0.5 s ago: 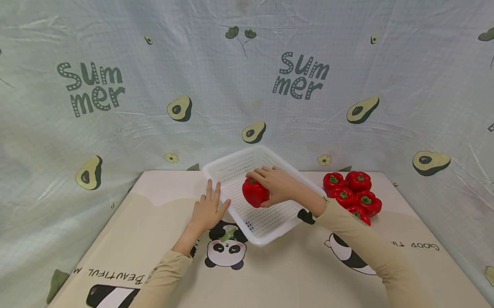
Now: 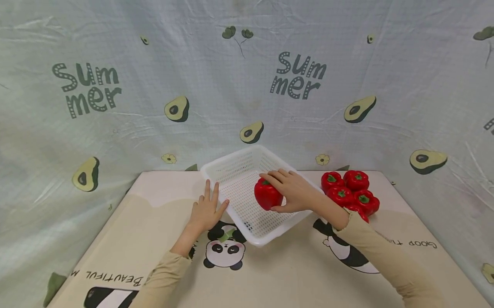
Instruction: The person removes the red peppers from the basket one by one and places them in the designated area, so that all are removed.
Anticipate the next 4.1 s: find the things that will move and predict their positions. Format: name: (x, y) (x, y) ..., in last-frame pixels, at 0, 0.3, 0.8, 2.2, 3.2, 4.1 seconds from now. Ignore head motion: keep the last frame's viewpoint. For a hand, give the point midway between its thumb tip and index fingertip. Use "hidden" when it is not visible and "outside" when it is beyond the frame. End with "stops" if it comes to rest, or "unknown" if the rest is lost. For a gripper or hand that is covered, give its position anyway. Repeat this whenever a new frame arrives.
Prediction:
red bell pepper: (268, 193) (278, 194) (298, 194) (371, 203) (386, 214) (382, 222)
right hand: (264, 194) (274, 195) (293, 197) (362, 203) (378, 212) (372, 223)

